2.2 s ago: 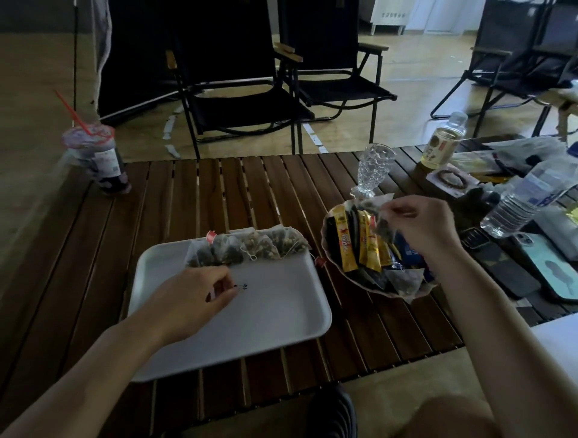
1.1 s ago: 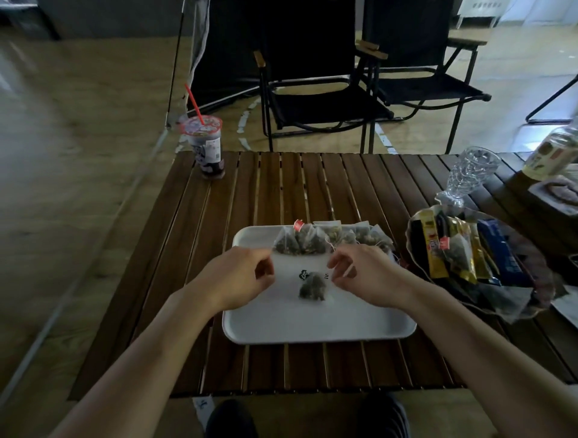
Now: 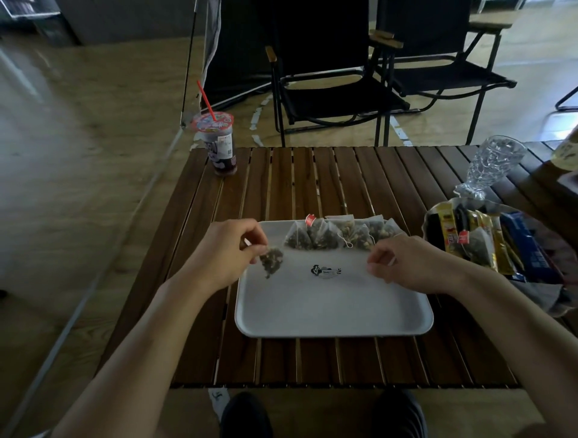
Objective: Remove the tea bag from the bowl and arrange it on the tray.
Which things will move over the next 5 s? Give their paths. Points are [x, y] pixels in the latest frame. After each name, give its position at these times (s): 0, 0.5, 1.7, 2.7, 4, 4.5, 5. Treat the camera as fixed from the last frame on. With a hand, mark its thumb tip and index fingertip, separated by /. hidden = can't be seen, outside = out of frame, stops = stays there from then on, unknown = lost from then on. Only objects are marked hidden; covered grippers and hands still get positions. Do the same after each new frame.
pyramid tea bag: [271, 261] [265, 259] [280, 230] [285, 230] stops
pyramid tea bag with red tag: [477, 246] [477, 246] [477, 246] [477, 246] [450, 210] [321, 284] [320, 286]
left hand: [266, 247]/[269, 244] [259, 252]/[260, 242] [280, 242]/[279, 228] [293, 258]/[300, 247] [291, 258]/[298, 255] [278, 263]/[284, 258] [309, 295]/[306, 278]
right hand: [365, 266]/[368, 265] [364, 267]/[368, 266] [359, 268]/[363, 267] [362, 269]/[365, 268] [446, 210]/[448, 212] [334, 261]/[341, 263] [367, 256]/[373, 263]

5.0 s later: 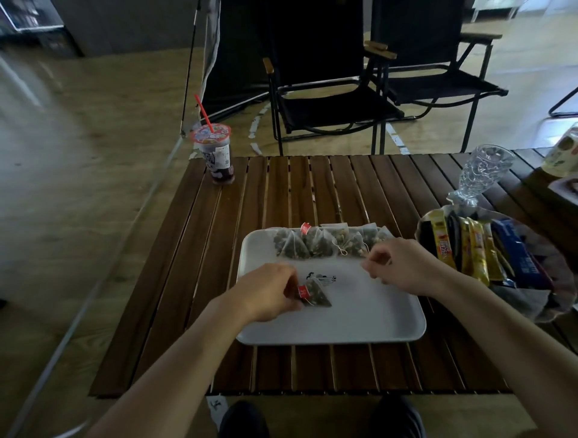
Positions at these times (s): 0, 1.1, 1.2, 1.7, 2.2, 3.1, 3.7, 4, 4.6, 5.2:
pyramid tea bag with red tag: [314, 294] [265, 265] [261, 260] [264, 245] [268, 240] [273, 242] [276, 242] [271, 242] stops
pyramid tea bag: [527, 302] [527, 302] [527, 302] [527, 302] [527, 302] [527, 302] [527, 302] [526, 303] [524, 305] [355, 300]
left hand: [304, 302]/[301, 286] [262, 266]/[254, 256] [259, 258]/[251, 247] [272, 256]/[259, 234] [268, 244]/[261, 231] [284, 252]/[272, 229] [283, 240]/[278, 226] [325, 262]/[325, 264] [338, 269]/[340, 270] [299, 255]/[301, 259]
right hand: [361, 263]/[367, 271] [361, 265]/[366, 272] [361, 265]/[365, 271] [360, 262]/[364, 270] [361, 267]/[365, 274] [351, 273]/[357, 278] [356, 276]/[366, 284] [400, 266]/[398, 268] [527, 302]/[532, 295] [352, 280]/[354, 285]

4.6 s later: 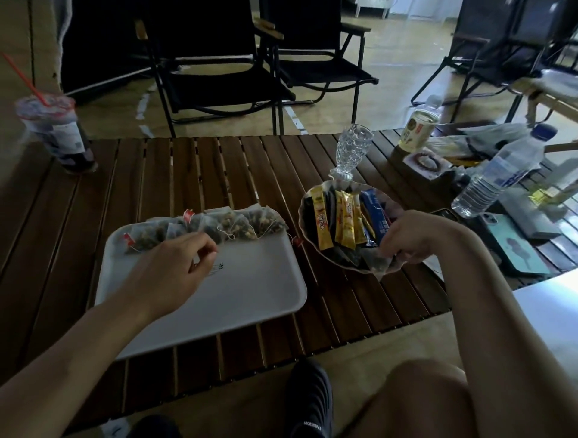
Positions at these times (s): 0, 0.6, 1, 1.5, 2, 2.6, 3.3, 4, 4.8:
pyramid tea bag: [379, 261] [236, 284] [207, 273] [199, 270] [124, 279] [93, 258] [116, 234] [126, 232] [139, 232]
left hand: [216, 255]/[218, 257] [169, 247]/[173, 251] [179, 274]/[183, 254] [194, 264]/[191, 261] [113, 272]/[124, 256] [84, 248]/[87, 242] [101, 238]/[106, 215] [135, 248]/[116, 224] [159, 245]/[144, 222]
right hand: [381, 258]/[385, 251] [231, 264]/[233, 269] [244, 258]/[254, 262] [245, 260]/[258, 265] [247, 266]/[261, 270] stops

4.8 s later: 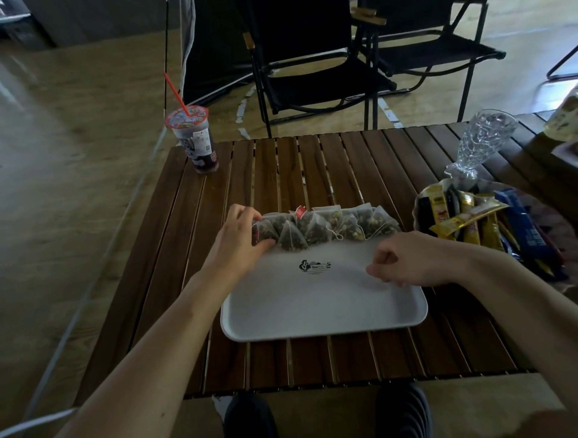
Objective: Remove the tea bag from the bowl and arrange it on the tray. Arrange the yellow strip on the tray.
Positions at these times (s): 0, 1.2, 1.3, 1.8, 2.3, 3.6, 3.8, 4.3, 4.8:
pyramid tea bag: [254, 226] [241, 226] stops
yellow stick packet: [471, 229] [471, 229] [471, 229] [471, 229] [471, 229] [386, 209] [298, 241] [268, 285] [233, 292]
yellow stick packet: [469, 218] [469, 218] [469, 218] [469, 218] [469, 218] [384, 193] [319, 235] [277, 261] [244, 277]
left hand: [273, 240]/[261, 217] [322, 259]/[323, 256] [330, 261]/[332, 258] [346, 263]/[348, 260] [339, 264]/[342, 263] [294, 243]/[299, 240] [277, 226]/[277, 230] [243, 231]/[245, 235] [220, 248]/[216, 253]
right hand: [362, 266]/[373, 273] [387, 259]/[394, 269] [418, 250]/[418, 256] [498, 273]/[520, 274] [490, 280]/[509, 270] [380, 220]/[396, 226] [302, 259]/[320, 252] [260, 284]/[278, 282] [230, 285]/[249, 296]

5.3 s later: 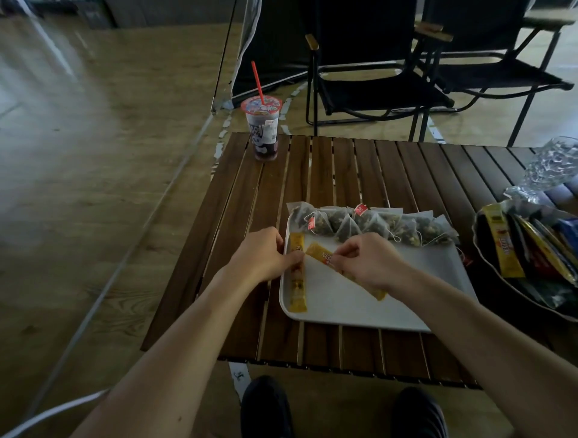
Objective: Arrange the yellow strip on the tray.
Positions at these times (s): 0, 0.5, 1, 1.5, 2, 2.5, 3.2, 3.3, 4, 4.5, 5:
yellow stick packet: [297, 273] [300, 277] [299, 276] [304, 277] [309, 286] stops
yellow stick packet: [343, 269] [324, 277] [314, 279] [319, 280] [322, 285] stops
yellow stick packet: [502, 239] [502, 239] [502, 239] [502, 239] [502, 239] [502, 239] [510, 246] [509, 246] [511, 249] [440, 245] [336, 280]
left hand: [304, 251]/[285, 242] [304, 262]/[289, 253] [306, 264]/[291, 253] [308, 260]/[294, 258] [325, 222]/[314, 222] [343, 226]/[336, 231] [336, 227]/[327, 230] [335, 227]/[326, 231] [328, 227]/[318, 231] [298, 246]/[282, 250] [305, 271]/[289, 266]
right hand: [328, 257]/[330, 261] [313, 265]/[324, 278] [312, 269]/[320, 277] [314, 266]/[325, 283] [450, 237]/[455, 253] [523, 235]/[536, 246] [500, 256]/[524, 237] [497, 256]/[522, 228] [497, 251]/[516, 258] [432, 249]/[427, 252] [329, 279]/[336, 284]

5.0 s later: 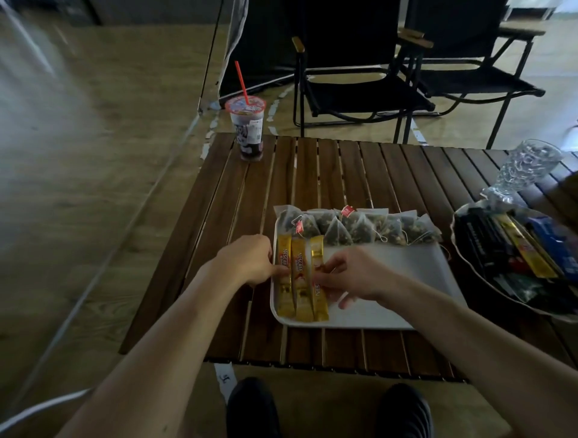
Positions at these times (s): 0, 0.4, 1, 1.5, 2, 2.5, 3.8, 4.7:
yellow stick packet: [526, 246] [526, 246] [526, 246] [531, 243] [517, 243] [511, 209] [329, 281] [325, 281]
left hand: [289, 269]/[273, 265] [291, 271]/[277, 264] [316, 232]/[308, 237] [358, 238]/[351, 243] [356, 241]/[348, 245] [325, 228]/[318, 230] [293, 264]/[272, 266] [317, 257]/[294, 263]
right hand: [313, 277]/[320, 282] [309, 277]/[321, 281] [374, 248]/[380, 257] [517, 241]/[520, 247] [505, 239]/[510, 246] [509, 211]/[510, 227] [327, 278]/[334, 285] [345, 271]/[355, 284]

